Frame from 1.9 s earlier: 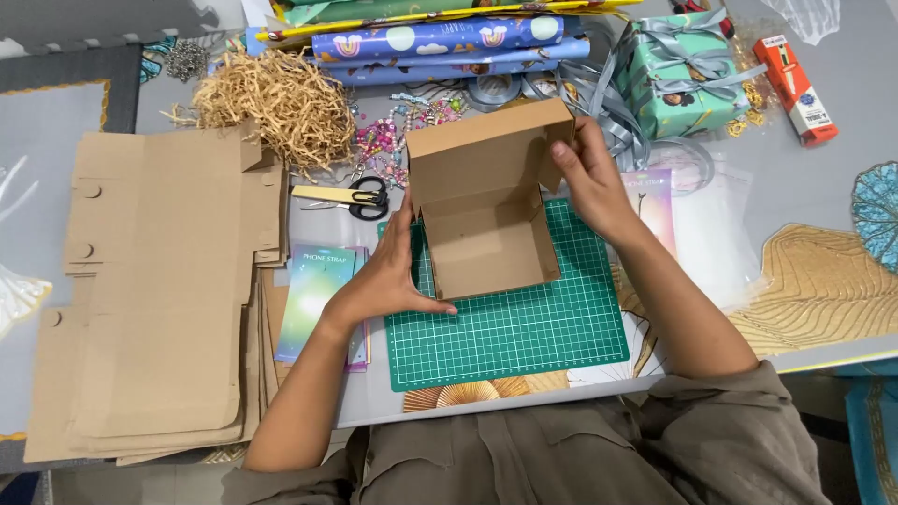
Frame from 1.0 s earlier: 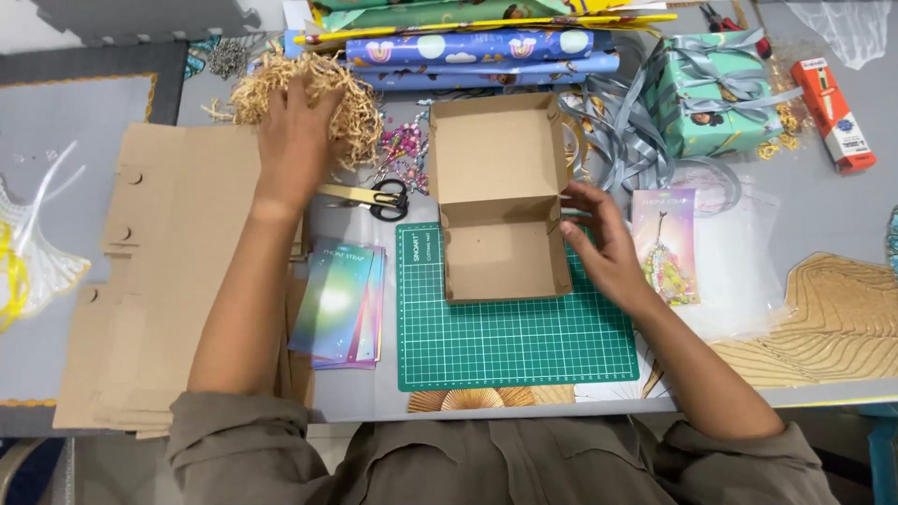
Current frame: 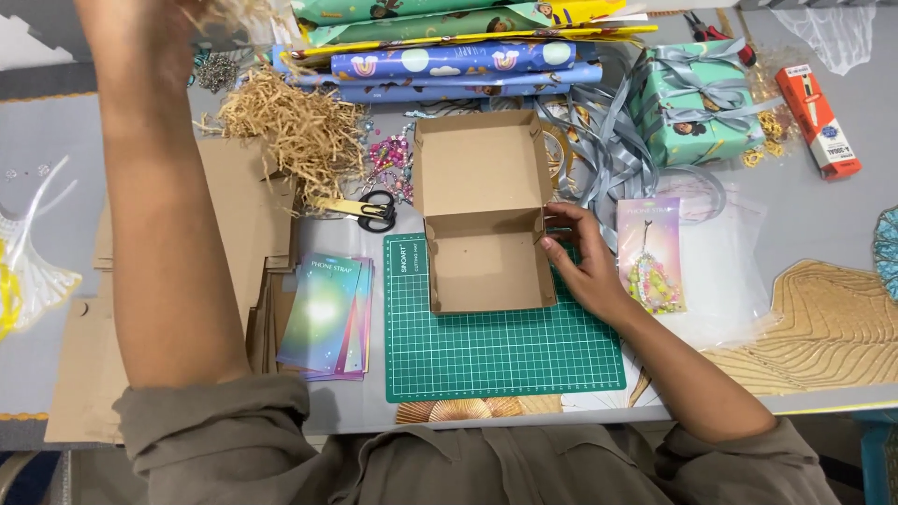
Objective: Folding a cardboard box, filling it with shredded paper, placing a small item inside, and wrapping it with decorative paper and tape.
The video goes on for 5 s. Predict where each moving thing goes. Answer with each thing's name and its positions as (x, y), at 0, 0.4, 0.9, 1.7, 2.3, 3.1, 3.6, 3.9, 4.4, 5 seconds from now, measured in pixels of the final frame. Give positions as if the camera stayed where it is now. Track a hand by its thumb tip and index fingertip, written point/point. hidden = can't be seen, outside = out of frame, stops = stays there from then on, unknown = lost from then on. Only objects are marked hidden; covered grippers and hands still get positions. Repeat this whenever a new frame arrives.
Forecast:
handful of shredded paper: (232, 14) (357, 124) (498, 247) (468, 266) (483, 274) (478, 266) (477, 269) (471, 269) (481, 270) (485, 274)
left hand: outside (352, 61)/(351, 47) (484, 227)/(500, 210) (417, 230)/(395, 182) (461, 291)/(466, 285) (459, 290)/(456, 267) (479, 307)/(460, 296) (486, 320)/(463, 307) (464, 278)/(461, 274) (465, 252)/(469, 249)
right hand: (548, 240)/(551, 204) (547, 242)/(553, 206) (545, 245)/(551, 206) (488, 294)/(488, 255) (508, 272)/(494, 270) (513, 254)/(500, 250) (509, 264)/(510, 266) (486, 246)/(490, 250) (502, 255)/(500, 261) (502, 246)/(512, 245)

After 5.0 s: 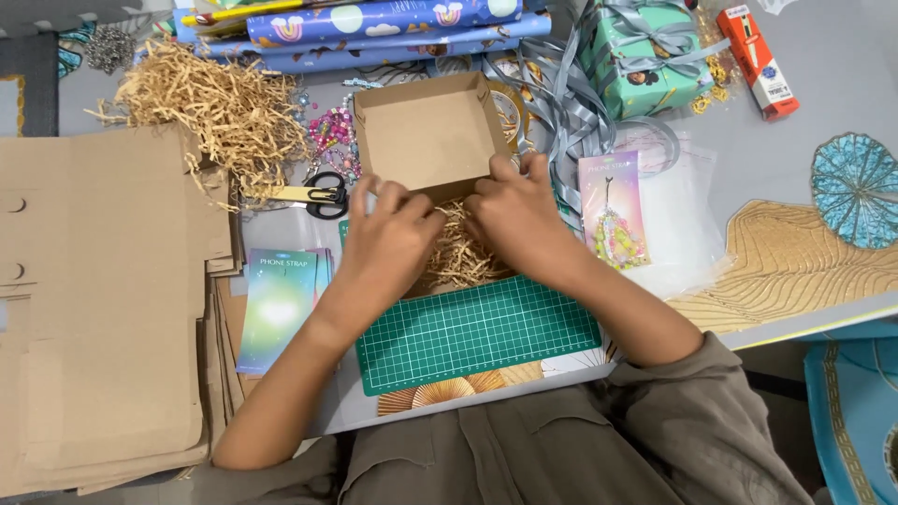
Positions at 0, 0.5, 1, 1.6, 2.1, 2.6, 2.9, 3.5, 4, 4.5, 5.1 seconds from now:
handful of shredded paper: (456, 247) (463, 242) (462, 236) (444, 241) (436, 244) (434, 246) (434, 248) (436, 247) (435, 243) stops
left hand: (432, 226)/(437, 222) (423, 208)/(433, 218) (393, 217)/(410, 216) (443, 283)/(418, 292) (416, 284)/(405, 293) (427, 285)/(422, 272) (422, 281)/(418, 277) (423, 260)/(416, 256) (422, 267)/(414, 268) (446, 299)/(441, 280) (469, 317)/(450, 272)
right hand: (471, 215)/(480, 214) (491, 201)/(496, 198) (502, 203)/(510, 196) (484, 224)/(484, 230) (474, 257)/(475, 253) (444, 240)/(451, 235) (441, 232)/(439, 230) (461, 225)/(454, 231) (465, 236)/(456, 230) (473, 250)/(475, 250) (478, 248)/(476, 251)

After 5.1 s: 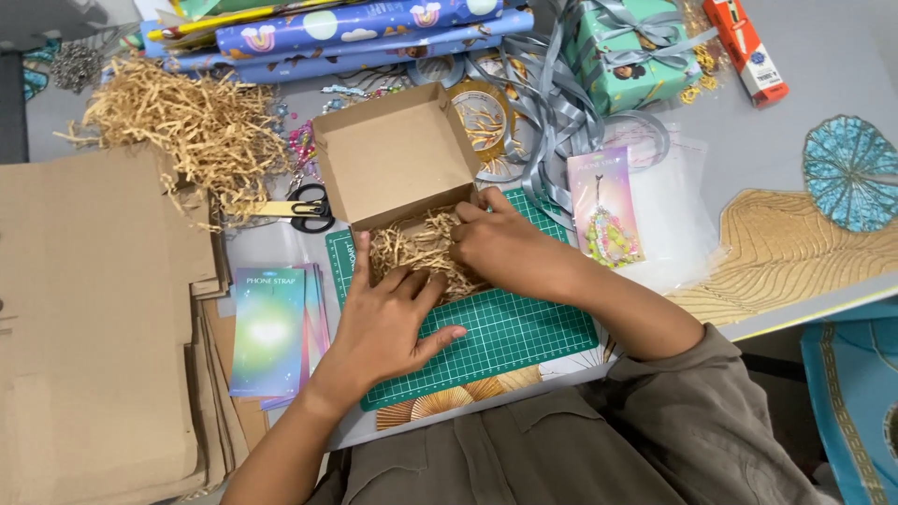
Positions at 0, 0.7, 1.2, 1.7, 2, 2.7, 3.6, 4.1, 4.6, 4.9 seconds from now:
left hand: (464, 327)/(443, 280) (446, 317)/(438, 302) (460, 335)/(429, 303) (420, 284)/(407, 276) (404, 278)/(404, 273) (401, 269)/(398, 257) (384, 275)/(386, 265) (402, 271)/(404, 252) (406, 282)/(406, 282) (407, 290)/(403, 292)
right hand: (469, 254)/(468, 257) (488, 272)/(485, 285) (462, 240)/(448, 242) (441, 248)/(442, 248) (447, 236)/(444, 239) (445, 242)/(430, 241) (445, 220)/(426, 220) (441, 227)/(422, 234) (449, 250)/(434, 256) (461, 250)/(452, 257)

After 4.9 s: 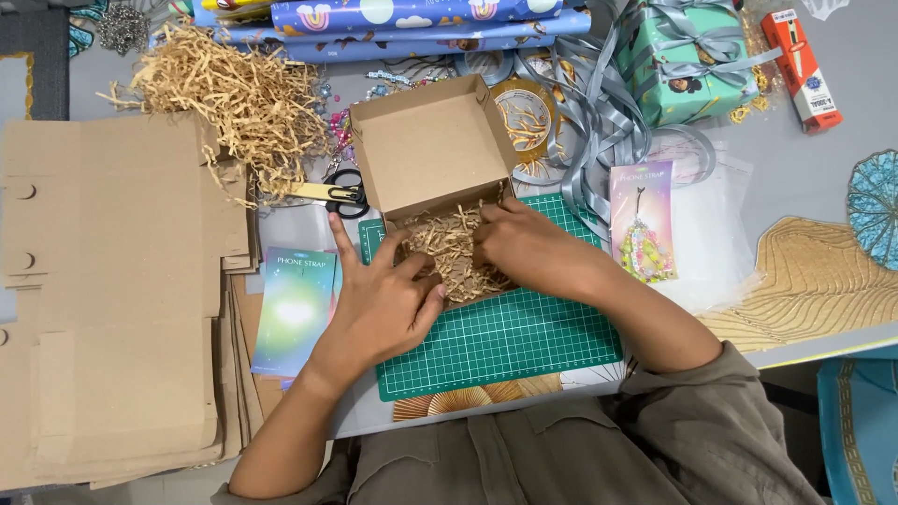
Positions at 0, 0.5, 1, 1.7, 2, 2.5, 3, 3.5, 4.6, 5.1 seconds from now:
small brown cardboard box: (438, 194) (438, 194) (438, 194) (444, 196) (450, 200) (451, 201) (460, 207) (475, 230) (479, 236) (479, 236)
handful of shredded paper: (450, 252) (449, 258) (456, 269) (453, 276) (463, 272) (469, 266) (500, 344) stops
packaged beaded phone strap on pink card: (643, 222) (643, 222) (643, 222) (643, 222) (643, 222) (643, 222) (642, 221) (696, 230) (447, 243) (469, 272)
left hand: (442, 287)/(435, 289) (445, 296)/(434, 299) (423, 260)/(425, 252) (394, 248)/(408, 228) (402, 255)/(416, 236) (407, 256)/(421, 238) (405, 262)/(431, 241) (400, 249)/(409, 230) (383, 241)/(349, 212) (409, 262)/(417, 243)
right hand: (496, 252)/(486, 258) (482, 250)/(460, 260) (479, 247)/(459, 256) (458, 258)/(425, 261) (497, 241)/(475, 245) (540, 273)/(534, 282) (648, 210)/(684, 203) (718, 232)/(730, 208) (469, 256)/(484, 220) (492, 245)/(478, 230)

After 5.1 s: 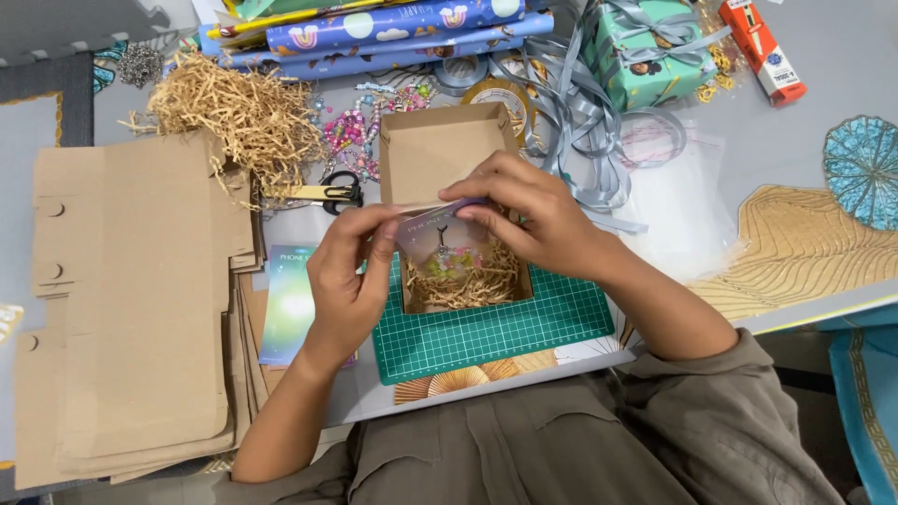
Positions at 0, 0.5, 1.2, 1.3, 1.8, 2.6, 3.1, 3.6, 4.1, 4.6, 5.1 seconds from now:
packaged beaded phone strap on pink card: (443, 236) (454, 233) (445, 222) (448, 225) (442, 236) (451, 244) (445, 245) (464, 264) stops
left hand: (386, 226)/(391, 207) (418, 221)/(417, 229) (402, 219)/(375, 208) (408, 222)/(386, 209) (410, 209)/(375, 182) (418, 225)/(413, 228) (384, 227)/(369, 200) (404, 237)/(382, 201) (401, 241)/(386, 203) (401, 237)/(384, 204) (375, 212)/(374, 195)
right hand: (460, 206)/(445, 192) (473, 206)/(473, 205) (477, 208)/(508, 149) (482, 212)/(509, 177) (470, 206)/(462, 201) (477, 207)/(475, 206) (414, 201)/(407, 203) (407, 239)/(414, 240) (422, 251)/(426, 247) (499, 271)/(477, 236) (496, 228)/(490, 201)

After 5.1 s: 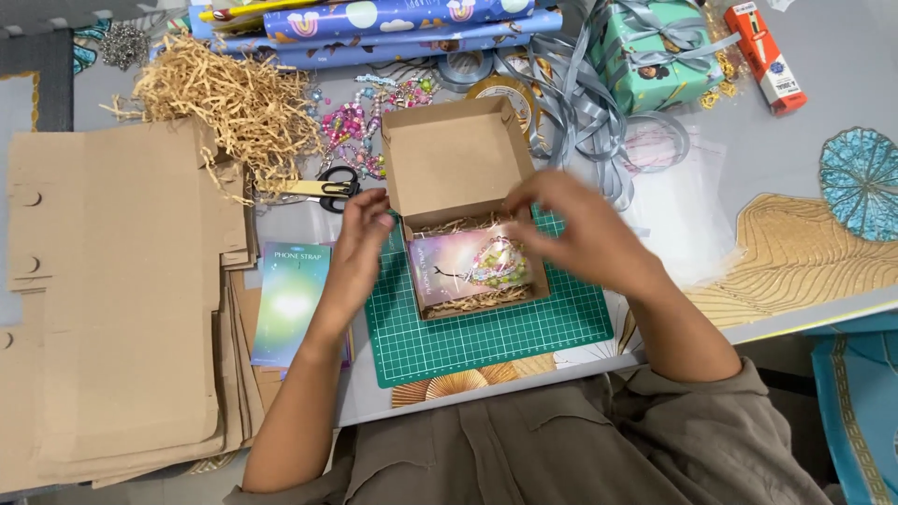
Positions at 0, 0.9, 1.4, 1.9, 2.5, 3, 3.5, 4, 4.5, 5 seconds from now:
small brown cardboard box: (464, 208) (485, 254) (480, 255) (479, 254) (469, 229) (471, 231) (467, 227) (513, 200) (636, 154) (661, 149)
left hand: (385, 211)/(381, 192) (395, 253)/(416, 226) (394, 263)/(418, 239) (432, 275)/(402, 225) (432, 247)/(376, 191) (430, 245)/(381, 197) (424, 247)/(389, 198) (398, 253)/(399, 197) (443, 257)/(452, 227) (454, 265)/(462, 242)
right hand: (510, 232)/(505, 204) (550, 238)/(530, 221) (548, 247)/(525, 241) (528, 258)/(530, 208) (525, 224)/(543, 156) (529, 217)/(540, 169) (518, 227)/(520, 173) (587, 185)/(557, 161) (701, 138)/(675, 121) (727, 139)/(714, 126)

